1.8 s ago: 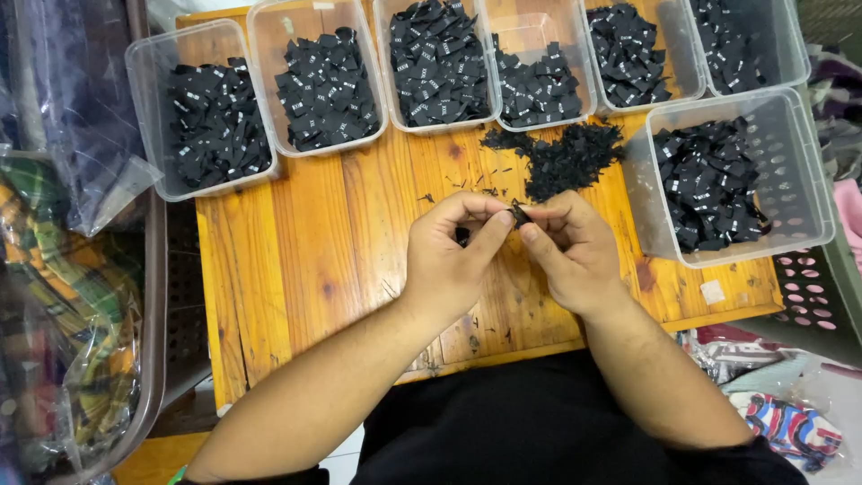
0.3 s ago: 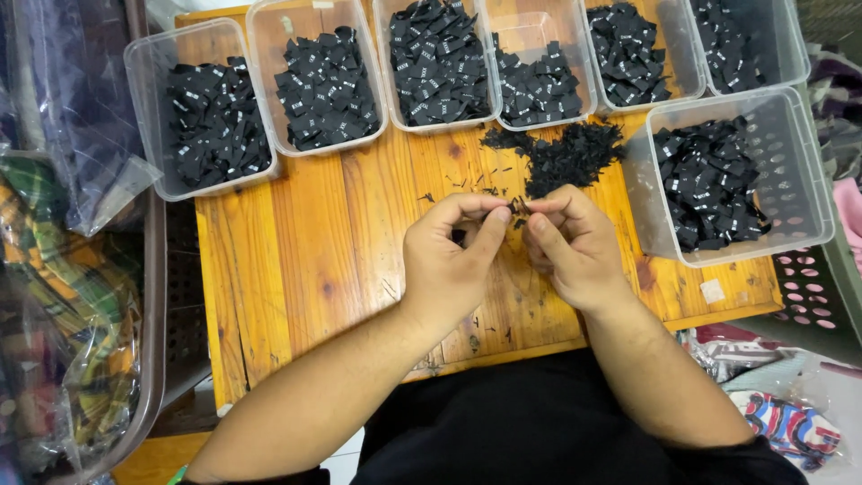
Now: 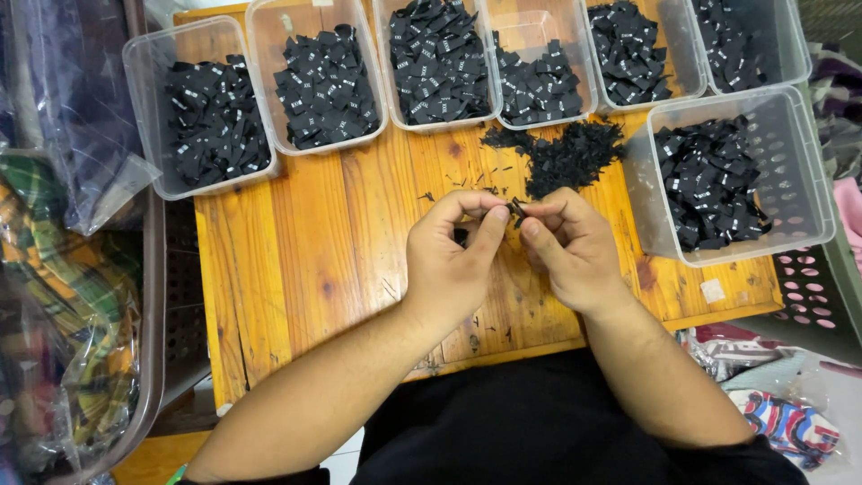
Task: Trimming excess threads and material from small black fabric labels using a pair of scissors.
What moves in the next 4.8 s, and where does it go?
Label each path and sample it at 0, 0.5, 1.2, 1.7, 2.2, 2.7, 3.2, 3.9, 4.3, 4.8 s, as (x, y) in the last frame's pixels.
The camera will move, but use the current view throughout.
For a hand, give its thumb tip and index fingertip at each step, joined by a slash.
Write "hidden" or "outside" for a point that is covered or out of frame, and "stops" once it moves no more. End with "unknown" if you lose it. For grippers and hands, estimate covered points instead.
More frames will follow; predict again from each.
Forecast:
black thread snips: (533, 224) (532, 223) (533, 222) (535, 223) (540, 221) (567, 219) (544, 232) (557, 233) (564, 227) (568, 225)
small black fabric label: (512, 209) (512, 210) (511, 207) (512, 207) (515, 210) (518, 220) (514, 217) (519, 217) (527, 222) (529, 223)
left hand: (498, 206)/(504, 203) (502, 207)/(507, 205) (497, 203)/(502, 198) (499, 206)/(505, 202) (506, 208)/(511, 202) (522, 224)/(519, 209) (511, 220)/(508, 200) (516, 223)/(510, 203) (525, 230)/(518, 202) (526, 232)/(524, 202)
right hand: (529, 219)/(523, 211) (526, 219)/(523, 213) (528, 219)/(523, 211) (528, 219)/(523, 213) (532, 218)/(528, 205) (536, 222)/(532, 219) (518, 230)/(518, 230) (531, 227)/(526, 213) stops

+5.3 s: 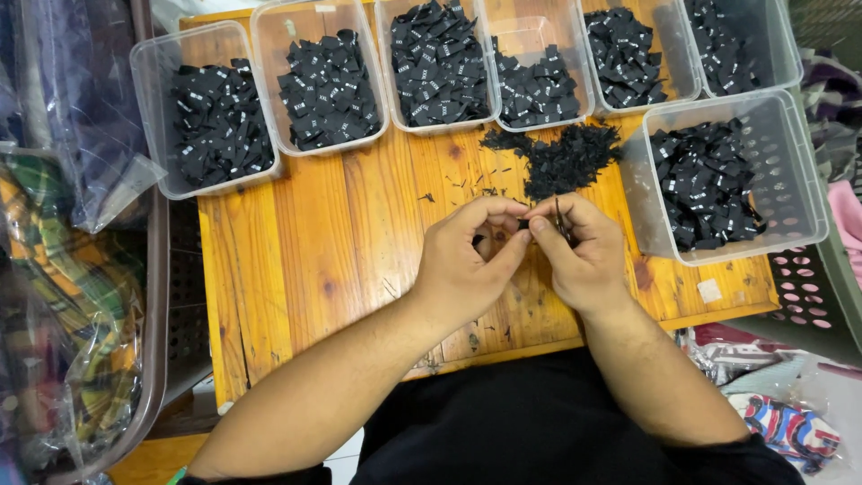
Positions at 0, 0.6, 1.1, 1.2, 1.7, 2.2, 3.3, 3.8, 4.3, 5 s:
left hand: (529, 236)/(530, 217) (521, 236)/(524, 213) (526, 225)/(530, 216) (525, 225)/(528, 216) (521, 224)/(527, 217) (518, 222)/(525, 222) (520, 226)/(524, 226) stops

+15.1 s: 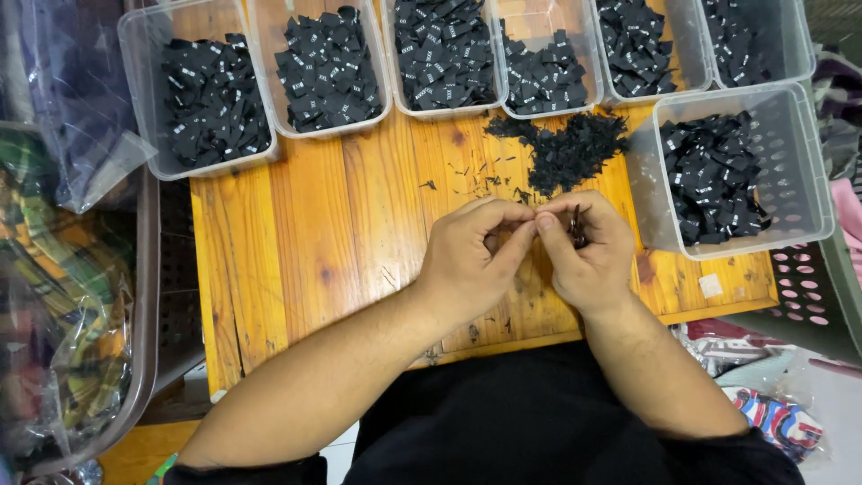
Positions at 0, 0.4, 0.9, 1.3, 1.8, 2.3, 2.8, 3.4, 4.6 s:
black thread snips: (578, 229) (584, 234) (590, 227) (593, 212) (591, 217) (589, 216) (553, 223) (543, 221) (535, 218)
small black fabric label: (536, 214) (540, 218) (540, 216) (528, 202) (537, 215) (536, 211) (519, 200) (506, 196) (515, 199)
left hand: (529, 224)/(536, 220) (532, 220)/(536, 220) (532, 220)/(536, 213) (523, 207)/(529, 212) (531, 219)/(538, 218) (532, 220)/(537, 212) (512, 206)/(518, 200) (498, 195)/(504, 192) (503, 198)/(511, 193)
right hand: (547, 212)/(547, 207) (541, 219)/(543, 209) (552, 209)/(551, 203) (558, 204)/(543, 193) (546, 209)/(541, 204) (549, 210)/(545, 207) (556, 210)/(523, 202) (536, 215)/(531, 208) (532, 219)/(534, 207)

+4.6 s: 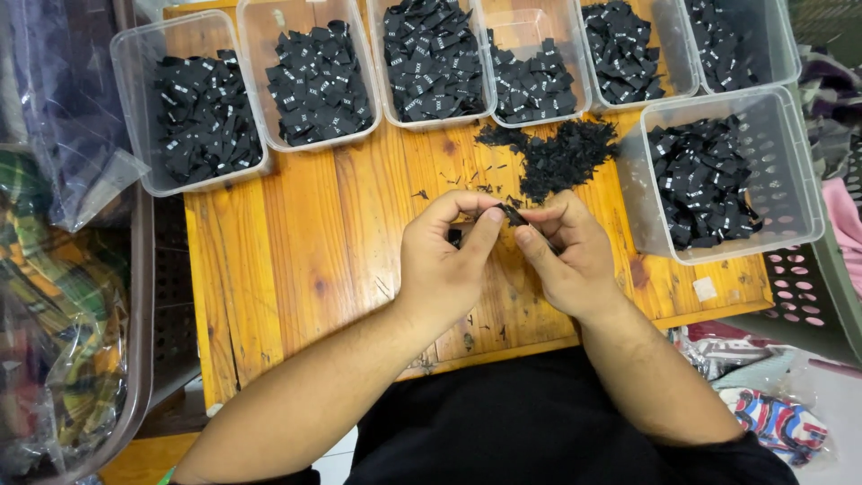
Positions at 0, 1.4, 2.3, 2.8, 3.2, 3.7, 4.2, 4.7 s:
black thread snips: (528, 226) (531, 229) (528, 229) (529, 231) (538, 221) (564, 223) (553, 221) (549, 224)
small black fabric label: (505, 210) (508, 214) (508, 214) (508, 215) (513, 214) (523, 222) (521, 218) (515, 216)
left hand: (493, 209)/(501, 204) (501, 213)/(508, 210) (497, 212)/(504, 211) (499, 214)/(504, 213) (504, 215)/(510, 209) (519, 229)/(528, 215) (514, 216)/(515, 206) (514, 221)/(516, 208)

